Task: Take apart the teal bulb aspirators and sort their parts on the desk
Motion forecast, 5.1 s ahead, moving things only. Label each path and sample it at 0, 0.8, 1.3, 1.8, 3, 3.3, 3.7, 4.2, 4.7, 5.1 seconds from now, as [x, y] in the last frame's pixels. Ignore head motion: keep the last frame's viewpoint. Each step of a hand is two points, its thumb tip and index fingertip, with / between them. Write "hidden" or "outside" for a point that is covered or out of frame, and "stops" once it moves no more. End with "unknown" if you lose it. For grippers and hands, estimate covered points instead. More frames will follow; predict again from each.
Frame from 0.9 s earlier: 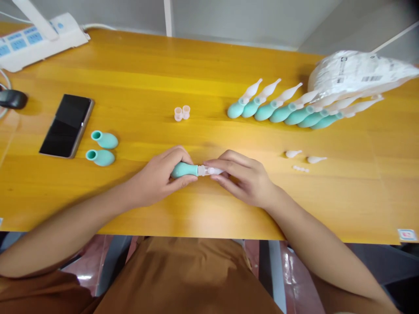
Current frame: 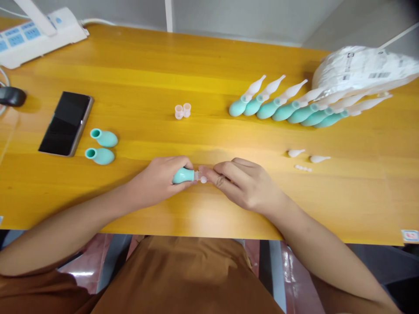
teal bulb aspirator with white tip: [192, 176] [193, 179] [193, 177] [199, 171] [241, 122] [239, 120] stops
left hand: [196, 179]/[188, 177] [188, 179]/[188, 179] [190, 177]/[188, 177] [192, 177]/[195, 170] [188, 175]/[197, 165] [187, 176]/[198, 165] [187, 176]/[198, 167] [182, 155]/[188, 152] [175, 133]/[181, 107] [164, 127]/[171, 115]
right hand: [216, 177]/[201, 172] [207, 184]/[194, 178] [206, 184]/[195, 175] [214, 169]/[211, 164] [239, 123]/[238, 118] [231, 126]/[237, 124] [231, 130]/[238, 125] [234, 136]/[239, 118] [321, 149]/[318, 154] [304, 150]/[296, 154]

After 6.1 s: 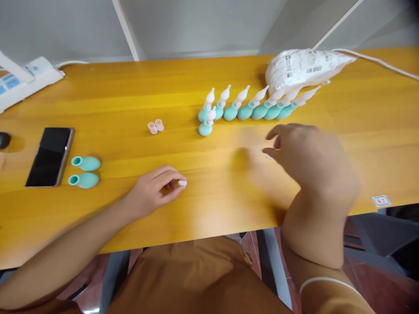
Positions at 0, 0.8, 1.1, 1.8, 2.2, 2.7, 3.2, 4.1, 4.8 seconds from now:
white pointed nozzle tip: [181, 183] [177, 179] [173, 177] [174, 181] [175, 182] [175, 182] [175, 182] [176, 185] [174, 182]
tiny translucent valve: [264, 156] [259, 154] [207, 171] [178, 181] hidden hidden hidden hidden hidden
left hand: [181, 185]/[184, 185] [178, 183]/[178, 176] [176, 181]/[176, 175] [178, 182]/[175, 180] [177, 181]/[174, 181] [174, 180]/[176, 178] [176, 186]/[173, 179] [178, 189]/[172, 183] [179, 186]/[175, 179]
right hand: [265, 146]/[265, 142] [264, 150]/[261, 154] [209, 171]/[208, 173] [180, 186]/[178, 182] [180, 188]/[179, 183] [182, 189]/[176, 181] [185, 189]/[177, 185] [185, 193]/[179, 189] [196, 176]/[196, 179]

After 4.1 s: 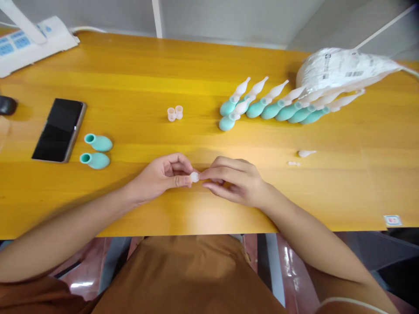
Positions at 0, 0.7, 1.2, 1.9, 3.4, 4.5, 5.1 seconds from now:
white pointed nozzle tip: [194, 177] [189, 173] [180, 162] [178, 155] stops
translucent pink connector: [172, 114] [172, 114] [172, 114] [172, 114] [163, 126] [194, 173] [195, 176]
tiny translucent valve: [291, 163] [291, 163] [291, 163] [291, 163] [292, 163] [209, 171] [201, 179]
left hand: [198, 181]/[189, 174] [197, 178]/[191, 171] [180, 162]/[185, 160] [178, 156]/[180, 154] [165, 130]/[169, 124] [196, 182]/[198, 171] [199, 185]/[196, 170]
right hand: [203, 186]/[198, 182] [214, 170]/[213, 173] [211, 166]/[214, 171] [212, 164]/[214, 169] [295, 163]/[290, 164] [207, 174]/[209, 173] [201, 185]/[200, 179]

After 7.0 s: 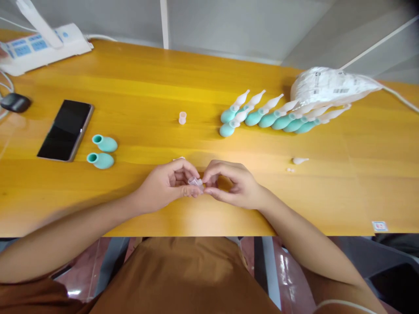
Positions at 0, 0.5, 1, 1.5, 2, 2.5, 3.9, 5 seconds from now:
white pointed nozzle tip: [179, 159] [179, 159] [179, 159] [193, 157] [209, 156] [203, 169] [201, 176] [199, 169]
translucent pink connector: [196, 183] [191, 175] [174, 149] [182, 154] [186, 164] [190, 170] [192, 176] [187, 170]
left hand: [203, 192]/[195, 181] [197, 181]/[196, 169] [184, 152]/[175, 142] [185, 161]/[185, 156] [190, 169]/[192, 162] [195, 174]/[195, 171] [193, 180]/[194, 182] [191, 173]/[189, 168]
right hand: [203, 193]/[204, 186] [212, 170]/[213, 171] [206, 168]/[198, 162] [187, 177]/[179, 171] [206, 159]/[199, 156] [205, 174]/[205, 168] [205, 177]/[204, 181] [205, 172]/[201, 170]

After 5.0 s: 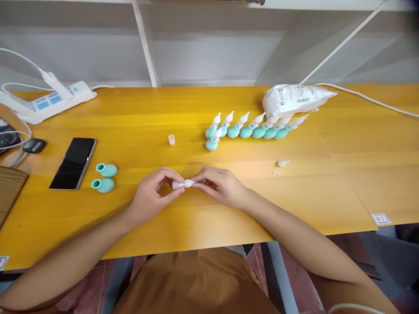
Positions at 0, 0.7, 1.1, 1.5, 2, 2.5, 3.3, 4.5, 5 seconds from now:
white pointed nozzle tip: [190, 183] [191, 185] [194, 185] [196, 182] [199, 173] [199, 171] [193, 180] [194, 185] [194, 185]
translucent pink connector: [179, 185] [180, 187] [185, 186] [188, 183] [191, 176] [189, 175] [184, 182] [186, 188] [186, 187]
teal rubber bulb: [104, 185] [104, 185] [104, 185] [108, 190] [163, 173] [173, 184] [172, 187] [177, 192] [177, 192]
left hand: [183, 188]/[181, 183] [186, 190]/[181, 184] [123, 183]/[104, 167] [113, 190]/[105, 188] [177, 177]/[169, 169] [183, 186]/[179, 179] [182, 189]/[180, 187] [183, 194]/[182, 191] [183, 193]/[181, 190]
right hand: [195, 186]/[192, 184] [196, 185]/[194, 186] [197, 183]/[202, 189] [199, 181]/[202, 186] [204, 171]/[195, 171] [209, 172]/[200, 172] [198, 185]/[191, 180] [199, 190]/[194, 186] [198, 189]/[194, 185]

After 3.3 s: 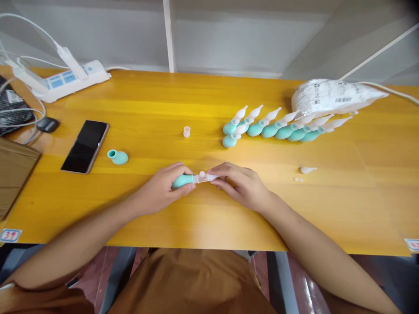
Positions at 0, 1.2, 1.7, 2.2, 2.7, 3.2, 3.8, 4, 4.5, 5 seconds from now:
white pointed nozzle tip: [211, 177] [211, 183] [210, 182] [209, 184] [207, 189] [219, 187] [259, 133] [258, 132] [260, 128] [260, 128]
translucent pink connector: [200, 178] [201, 185] [200, 183] [199, 185] [200, 191] [206, 188] [251, 138] [250, 137] [252, 135] [252, 135]
teal rubber bulb: [183, 181] [188, 187] [188, 187] [187, 188] [188, 194] [188, 190] [244, 143] stops
left hand: [195, 184]/[192, 183] [195, 190]/[193, 186] [194, 189]/[192, 186] [194, 189]/[193, 184] [198, 197]/[192, 187] [201, 199]/[192, 185] [196, 192]/[197, 179] [195, 191]/[197, 178] stops
right hand: [213, 182]/[206, 176] [213, 188]/[208, 183] [212, 187]/[208, 182] [210, 189]/[206, 186] [209, 194]/[205, 191] [215, 194]/[209, 187] [253, 135]/[259, 136] [250, 133]/[258, 135] [272, 127]/[272, 129] [311, 170]/[316, 161]

